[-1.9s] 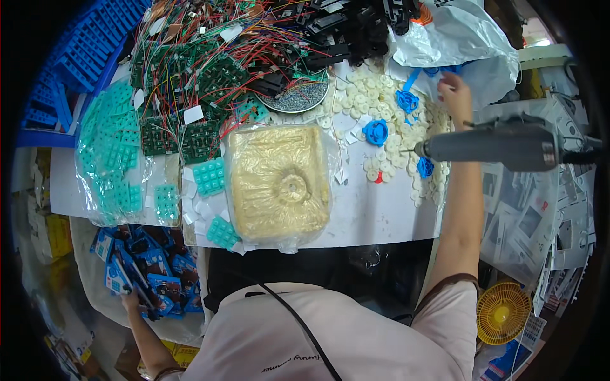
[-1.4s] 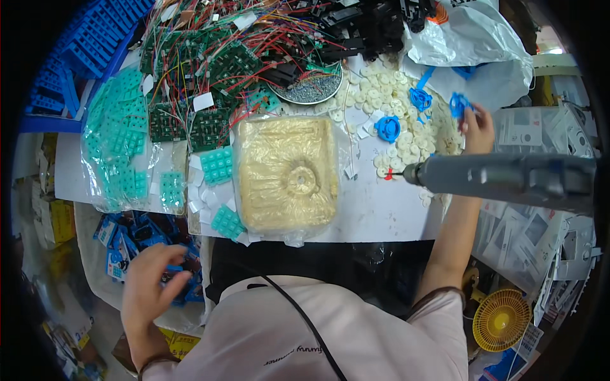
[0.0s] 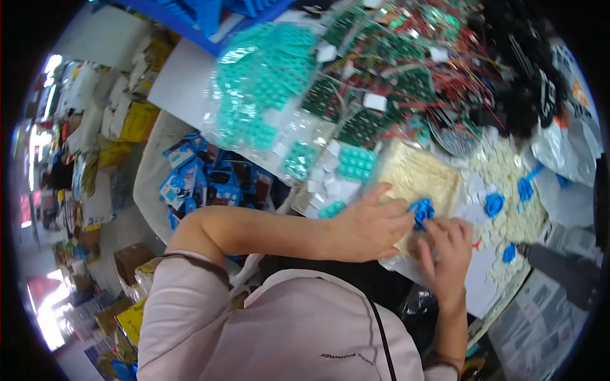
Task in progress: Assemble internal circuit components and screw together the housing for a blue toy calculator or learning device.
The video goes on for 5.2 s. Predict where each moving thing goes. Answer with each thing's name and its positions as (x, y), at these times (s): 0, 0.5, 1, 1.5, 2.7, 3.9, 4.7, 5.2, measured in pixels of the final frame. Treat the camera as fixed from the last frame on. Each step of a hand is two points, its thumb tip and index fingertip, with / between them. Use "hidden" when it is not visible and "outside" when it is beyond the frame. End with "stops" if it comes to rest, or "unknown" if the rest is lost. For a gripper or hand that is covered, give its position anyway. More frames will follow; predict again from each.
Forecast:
blue plastic housing frame: hidden hidden hidden (430, 145) (381, 177) (417, 205) (425, 224) (423, 221)
white printed faceplate: hidden hidden hidden hidden (541, 228) (435, 245) (404, 213) (391, 209)
left hand: (389, 254)/(406, 226) outside outside/(190, 0) (333, 170)/(356, 165) (347, 169)/(353, 150) (368, 200)/(393, 178) (367, 202)/(362, 141) (353, 200)/(357, 139)
right hand: (421, 238)/(429, 222) (412, 240)/(419, 226) (411, 242)/(418, 227) (440, 241)/(458, 196) (537, 226)/(540, 230) (400, 286)/(425, 278) (457, 226)/(453, 196) (464, 211)/(442, 198)

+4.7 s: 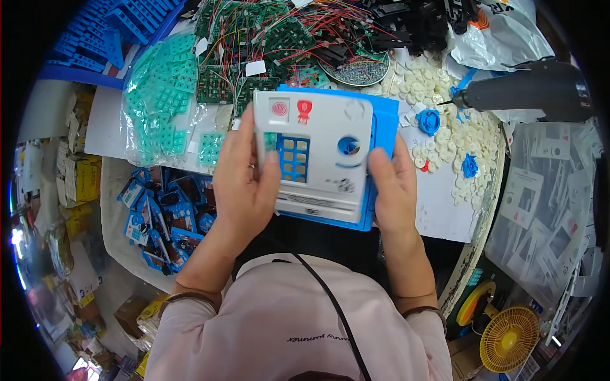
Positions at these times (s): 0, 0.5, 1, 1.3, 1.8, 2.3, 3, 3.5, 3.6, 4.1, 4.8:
blue plastic housing frame: (341, 157) (338, 156) (319, 150) (320, 150) (314, 152) (311, 149) (303, 148) (294, 146) (294, 148) (298, 126) (318, 128)
white printed faceplate: (313, 154) (296, 155) (301, 162) (301, 161) (301, 164) (299, 161) (290, 159) (283, 162) (284, 161) (287, 137) (311, 140)
left hand: (274, 158)/(246, 104) (254, 159)/(244, 105) (262, 159)/(246, 115) (261, 161)/(246, 117) (263, 162)/(255, 120) (259, 159)/(247, 116) (253, 156)/(241, 113) (243, 156)/(238, 124) (243, 150)/(246, 129) (243, 129)/(252, 116) (250, 98)/(269, 114)
right hand: (376, 146)/(365, 121) (381, 130)/(355, 127) (364, 132)/(339, 124) (360, 134)/(339, 124) (353, 140)/(334, 119) (349, 148)/(336, 122) (330, 164)/(330, 117) (324, 180)/(327, 119) (326, 176)/(326, 120) (324, 196)/(332, 136) (333, 193)/(347, 146)

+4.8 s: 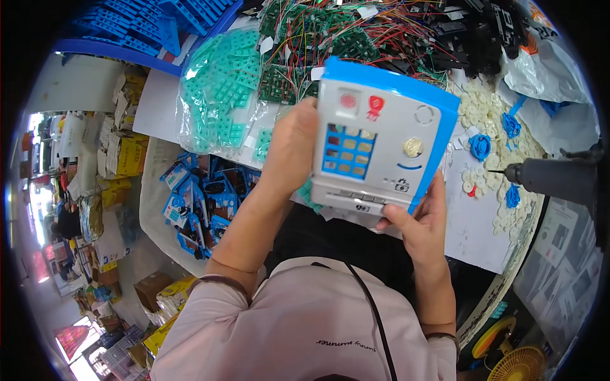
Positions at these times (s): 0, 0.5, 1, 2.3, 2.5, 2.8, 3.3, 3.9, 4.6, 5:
blue plastic housing frame: (379, 141) (393, 154) (389, 145) (403, 184) (386, 172) (382, 157) stops
white printed faceplate: (372, 152) (383, 165) (380, 151) (400, 180) (385, 168) (380, 154) (384, 155) (389, 134) stops
left hand: (318, 103)/(335, 120) (334, 122)/(333, 144) (325, 139)/(328, 160) (351, 184)/(353, 147) (351, 172)/(338, 127) (345, 153)/(339, 114) (362, 171)/(374, 136) (378, 201)/(394, 180) (377, 174)/(393, 158) (384, 179)/(395, 174)
right hand: (386, 207)/(404, 162) (439, 155)/(426, 142) (422, 159)/(423, 135) (432, 188)/(428, 165) (418, 168)/(431, 144) (409, 145)/(421, 129) (414, 147)/(424, 151) (445, 121)/(447, 115) (453, 131)/(456, 130) (455, 123)/(455, 119)

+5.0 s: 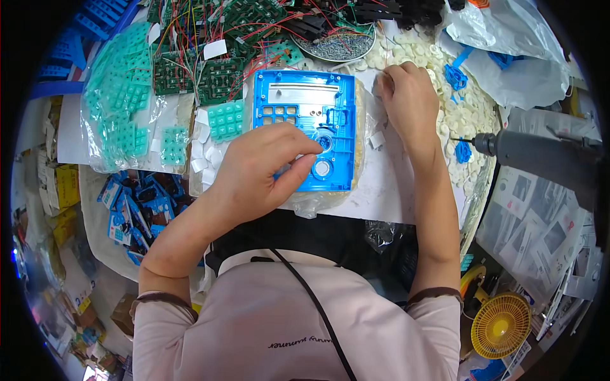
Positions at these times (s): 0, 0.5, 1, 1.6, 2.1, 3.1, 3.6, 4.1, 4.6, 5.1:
gray electric screwdriver: (551, 159) (551, 159) (551, 159) (551, 159) (551, 159) (519, 143) (499, 132) (455, 219) (467, 194) (445, 156)
small white plastic disc: (383, 78) (335, 156) (331, 147) (324, 141) stops
left hand: (303, 157)/(315, 150) (327, 154)/(320, 173) (305, 158)/(314, 145) (294, 161)/(317, 143) (300, 162)/(321, 149) (344, 48)/(335, 45) (352, 52)/(346, 45) (327, 183)/(323, 175) (341, 95)/(334, 83) (299, 174)/(301, 169)
right hand: (387, 78)/(386, 74) (341, 163)/(342, 151) (337, 150)/(346, 156) (330, 143)/(342, 145) (497, 194)/(505, 180) (528, 131)/(518, 87) (484, 131)/(481, 67) (439, 255)/(459, 188) (439, 186)/(446, 136) (375, 138)/(386, 106)

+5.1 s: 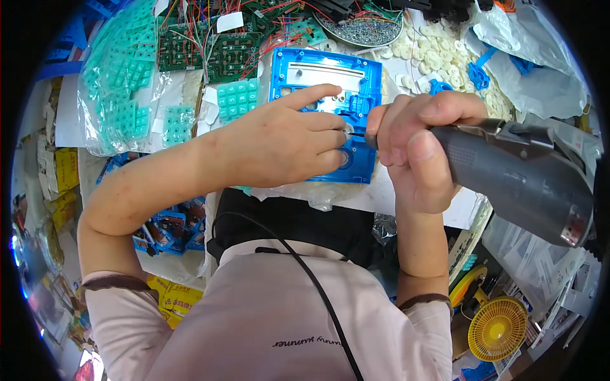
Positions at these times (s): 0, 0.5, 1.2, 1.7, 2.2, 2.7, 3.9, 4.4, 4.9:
gray electric screwdriver: (491, 167) (467, 152) (512, 257) (513, 208) (468, 161) (443, 73) (508, 144) (478, 121) (526, 151)
left hand: (315, 163)/(318, 158) (321, 157)/(329, 154) (350, 187)/(352, 175) (334, 160)/(328, 154) (328, 136)/(323, 131) (481, 155)/(454, 157) (317, 154)/(306, 148) (321, 171)/(323, 164) (318, 162)/(323, 154)
right hand: (418, 136)/(430, 101) (357, 130)/(378, 105) (479, 296)/(505, 234) (465, 190)/(477, 144) (363, 123)/(385, 98) (333, 96)/(344, 66) (434, 103)/(445, 73) (379, 90)/(392, 71) (512, 124)/(511, 75)

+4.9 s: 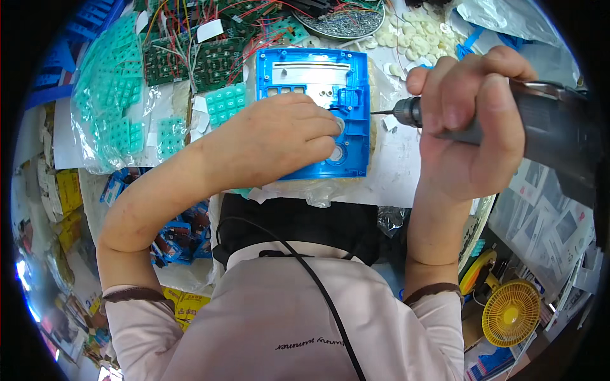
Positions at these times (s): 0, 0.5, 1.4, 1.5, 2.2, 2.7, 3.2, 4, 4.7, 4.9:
gray electric screwdriver: (519, 124) (525, 94) (554, 108) (554, 108) (554, 108) hidden hidden (568, 101) (519, 124) (516, 122)
left hand: (312, 160)/(317, 150) (304, 162)/(305, 156) (307, 155)/(296, 145) (308, 155)/(297, 145) (304, 159)/(302, 150) (305, 165)/(303, 160) (306, 166)/(311, 157) (307, 158)/(311, 149) (296, 165)/(302, 160) (297, 166)/(303, 161)
right hand: (501, 98)/(493, 46) (508, 71)/(520, 32) (343, 123)/(354, 121) (344, 125)/(356, 124) (354, 129)/(365, 124) unknown

